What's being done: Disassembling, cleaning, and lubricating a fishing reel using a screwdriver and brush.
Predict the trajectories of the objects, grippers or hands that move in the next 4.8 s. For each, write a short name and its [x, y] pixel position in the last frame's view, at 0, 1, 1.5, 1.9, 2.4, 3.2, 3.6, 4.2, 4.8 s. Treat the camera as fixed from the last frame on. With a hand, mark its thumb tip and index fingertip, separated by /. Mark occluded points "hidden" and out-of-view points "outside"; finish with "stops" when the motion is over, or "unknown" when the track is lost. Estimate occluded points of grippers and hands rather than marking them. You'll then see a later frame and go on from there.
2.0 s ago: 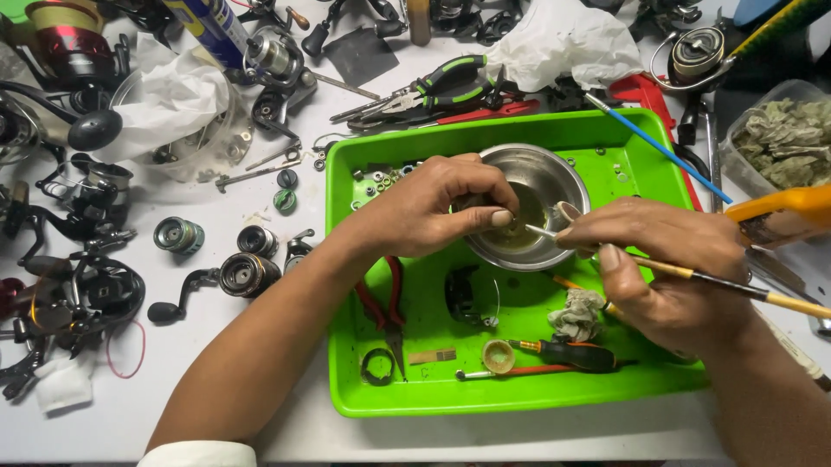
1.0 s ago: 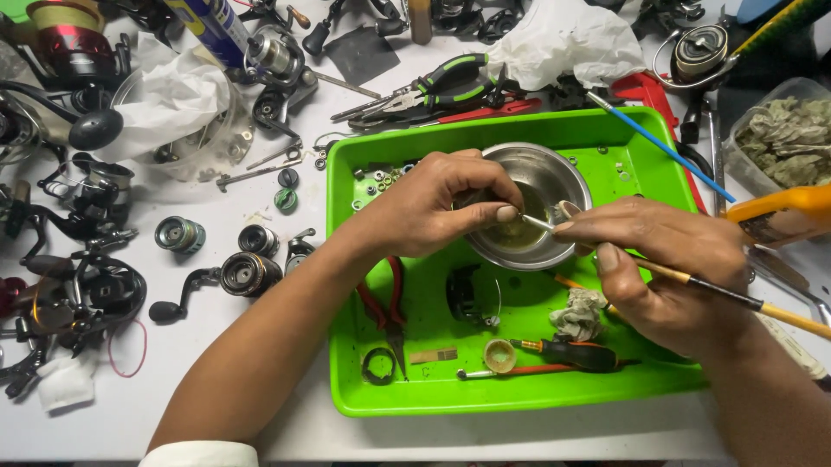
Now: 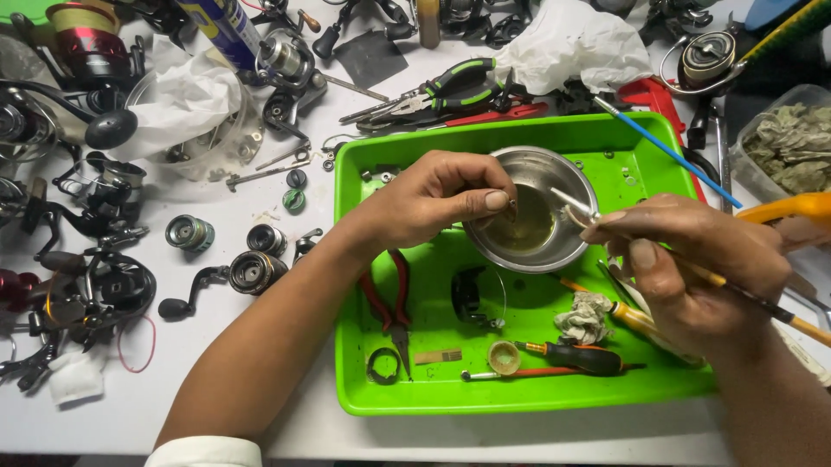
wooden paintbrush with black band: [747, 296] [543, 206] [522, 201] stops
small crumpled dirty tissue: [584, 318] [584, 318] [584, 318] [578, 343] [506, 326] [515, 293] [501, 325] [516, 307] [510, 315]
left hand: [504, 200]/[509, 213] [488, 248]/[491, 244] [498, 256]/[502, 251] [498, 300]/[497, 292] [494, 309]/[493, 307] [490, 290]/[490, 285] [494, 303]/[504, 317] [495, 300]/[502, 297] [494, 300]/[504, 297]
right hand: [632, 232]/[604, 226] [534, 176]/[484, 147] [582, 322]/[564, 291] [584, 355]/[595, 339] [515, 309]/[526, 293] [536, 281]/[539, 261] [515, 303]/[511, 290] [516, 290]/[513, 277] [511, 298]/[505, 296]

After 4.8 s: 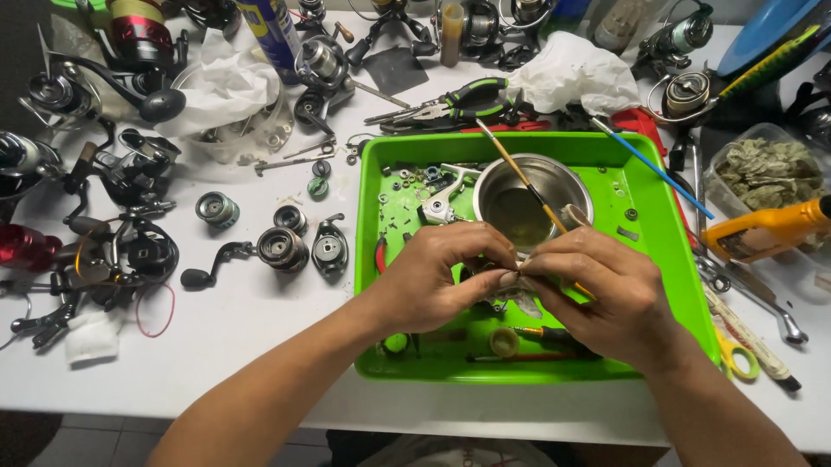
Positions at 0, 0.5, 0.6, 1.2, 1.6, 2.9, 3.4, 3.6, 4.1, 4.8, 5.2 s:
small crumpled dirty tissue: [522, 289] [517, 266] [517, 265] [514, 287] [504, 292] [518, 278] [405, 189] [402, 220] [438, 259] [443, 268] [457, 281]
yellow screwdriver with orange shaft: [614, 309] [614, 309] [614, 309] [614, 309] [614, 309] [614, 309] [614, 309] [614, 309] [618, 311] [644, 351] [631, 299]
left hand: [510, 273]/[520, 271] [516, 291]/[511, 244] [515, 286]/[509, 237] [510, 273]/[517, 257] [505, 263]/[513, 235] [509, 293]/[515, 291] [395, 186]/[409, 175] [396, 213]/[395, 206] [440, 250]/[445, 245] [444, 255]/[450, 252] [455, 268]/[463, 265]
right hand: [524, 273]/[521, 268] [543, 262]/[550, 256] [534, 267]/[542, 258] [519, 265]/[515, 267] [509, 271]/[512, 263] [505, 297]/[533, 304] [741, 179]/[740, 185] [657, 255]/[669, 247] [638, 332]/[656, 316] [664, 367]/[671, 340] [654, 323]/[646, 281]

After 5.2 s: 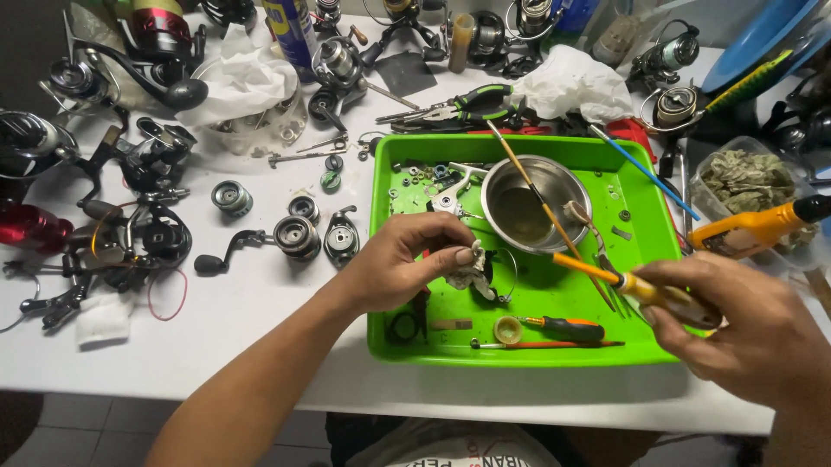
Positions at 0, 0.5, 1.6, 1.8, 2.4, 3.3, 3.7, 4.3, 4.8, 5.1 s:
small crumpled dirty tissue: [470, 269] [466, 271] [454, 270] [457, 273] [457, 265] [467, 266] [469, 263] [447, 235] hidden hidden
yellow screwdriver with orange shaft: [631, 285] [576, 267] [548, 264] [551, 263] [563, 256] [559, 255] [556, 255] [585, 240] [599, 233] [601, 232]
tiny metal screw: hidden hidden hidden hidden hidden [476, 241] [476, 238] [497, 217] [510, 205] [511, 203]
left hand: [469, 255]/[476, 254] [469, 255]/[471, 260] [459, 259]/[458, 260] [462, 261]/[462, 262] [457, 245]/[469, 224] [470, 241]/[469, 248] [469, 237]/[469, 242] [451, 233]/[451, 225] [465, 267]/[441, 248] [481, 314]/[496, 269]
right hand: [649, 312]/[642, 273] [577, 283]/[577, 255] [554, 279]/[553, 258] [553, 275]/[551, 255] [566, 270]/[565, 248] [557, 265]/[562, 251] [552, 266]/[559, 251] [581, 252]/[593, 232] [593, 244]/[602, 226] [593, 242]/[604, 224]

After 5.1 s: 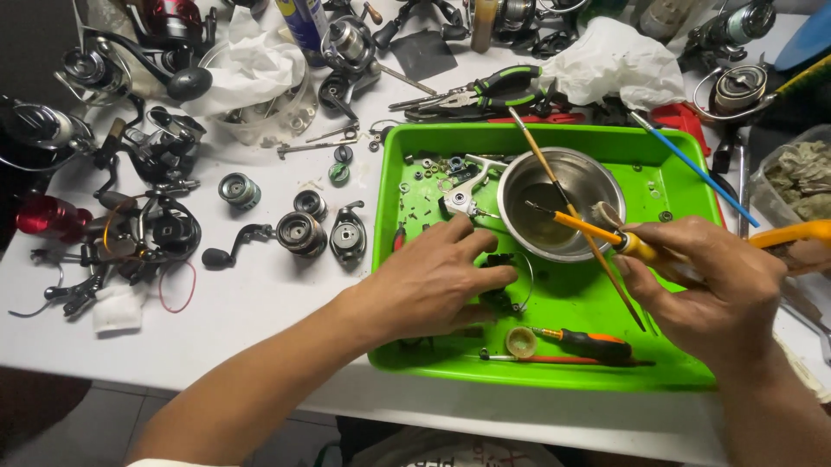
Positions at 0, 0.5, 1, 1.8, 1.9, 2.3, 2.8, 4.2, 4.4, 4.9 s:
yellow screwdriver with orange shaft: [630, 244] [634, 246] [650, 249] [594, 271] [593, 272] [588, 276] [588, 279] [586, 282] stops
black reel rotor with bail wire: [501, 282] [492, 284] [476, 238] [456, 214] [456, 215] [460, 215] [456, 216] [451, 216] stops
tiny metal screw: [528, 204] [532, 206] [556, 185] [499, 236] [498, 237] [491, 242] [488, 243] [487, 245] [489, 248] [492, 252]
left hand: [491, 322]/[510, 274] [485, 316]/[499, 276] [488, 267]/[497, 219] [455, 220]/[473, 222] [457, 223]/[471, 227] [460, 227]/[474, 230] [464, 228]/[471, 238] [471, 236]/[468, 238] [474, 241]/[468, 243] [476, 247]/[468, 247]
right hand: [621, 252]/[636, 232] [623, 256]/[638, 234] [639, 262]/[647, 229] [587, 288]/[588, 256] [587, 289]/[588, 257] [582, 295]/[583, 262] [583, 294]/[582, 263] [571, 304]/[587, 271] [585, 292]/[572, 275] [583, 293]/[564, 274]

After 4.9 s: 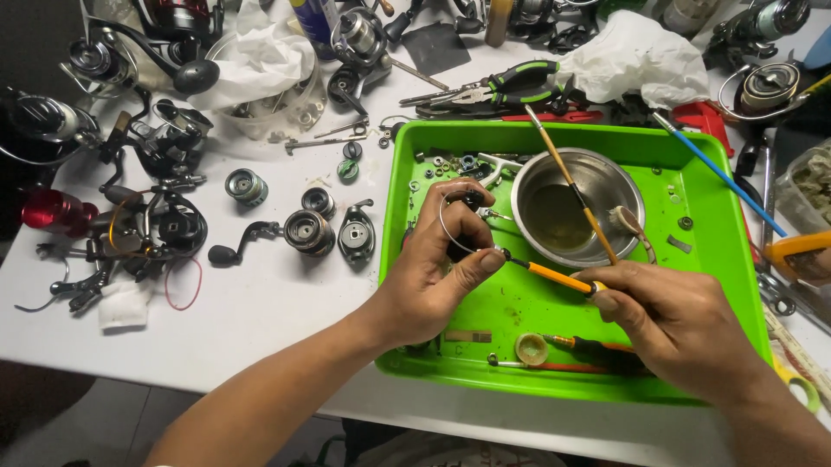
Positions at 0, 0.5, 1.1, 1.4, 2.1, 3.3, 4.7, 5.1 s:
left hand: [495, 253]/[485, 251] [497, 255]/[486, 250] [497, 259]/[487, 257] [497, 261]/[487, 258] [494, 260]/[484, 258] [495, 254]/[516, 224] [503, 258]/[523, 247] [498, 255]/[521, 241]
right hand: [602, 300]/[582, 279] [577, 334]/[595, 272] [605, 306]/[598, 287] [582, 329]/[604, 292] [573, 343]/[600, 286] [571, 350]/[601, 289] [612, 302]/[589, 282] [612, 304]/[591, 281]

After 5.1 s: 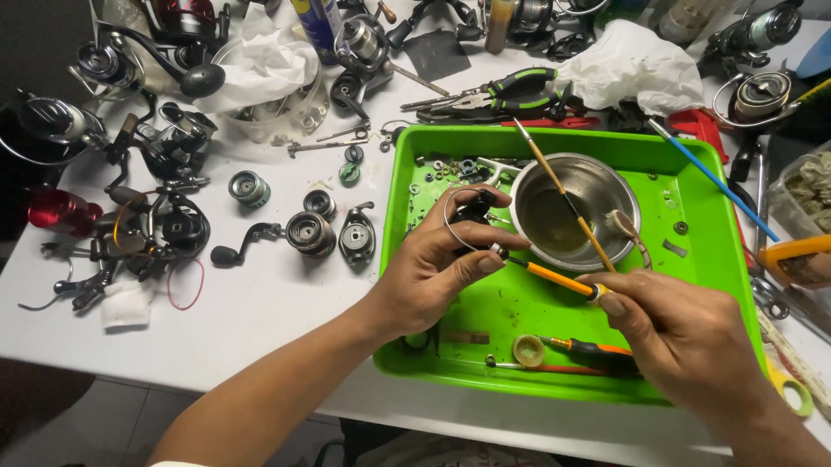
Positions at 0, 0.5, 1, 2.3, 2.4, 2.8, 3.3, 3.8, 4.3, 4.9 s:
yellow screwdriver with orange shaft: [604, 294] [609, 289] [609, 283] [609, 285] [612, 287] [612, 286] [615, 288] [613, 293] [614, 295] [603, 318]
black reel rotor with bail wire: [473, 221] [469, 220] [468, 220] [472, 229] [474, 230] [473, 231] [473, 233] [471, 236] [473, 237] [479, 244]
left hand: [497, 256]/[519, 242] [501, 261]/[514, 231] [501, 255]/[511, 224] [506, 265]/[511, 248] [508, 268]/[514, 249] [508, 267]/[513, 251] [510, 269]/[515, 257] [506, 272]/[512, 263] [508, 277]/[514, 267] [510, 287]/[515, 273]
right hand: [609, 306]/[588, 283] [589, 318]/[594, 262] [597, 306]/[627, 271] [623, 289]/[606, 282] [583, 325]/[602, 249] [585, 324]/[610, 259] [603, 290]/[605, 264] [597, 304]/[611, 284] [594, 308]/[603, 279] [598, 320]/[589, 324]

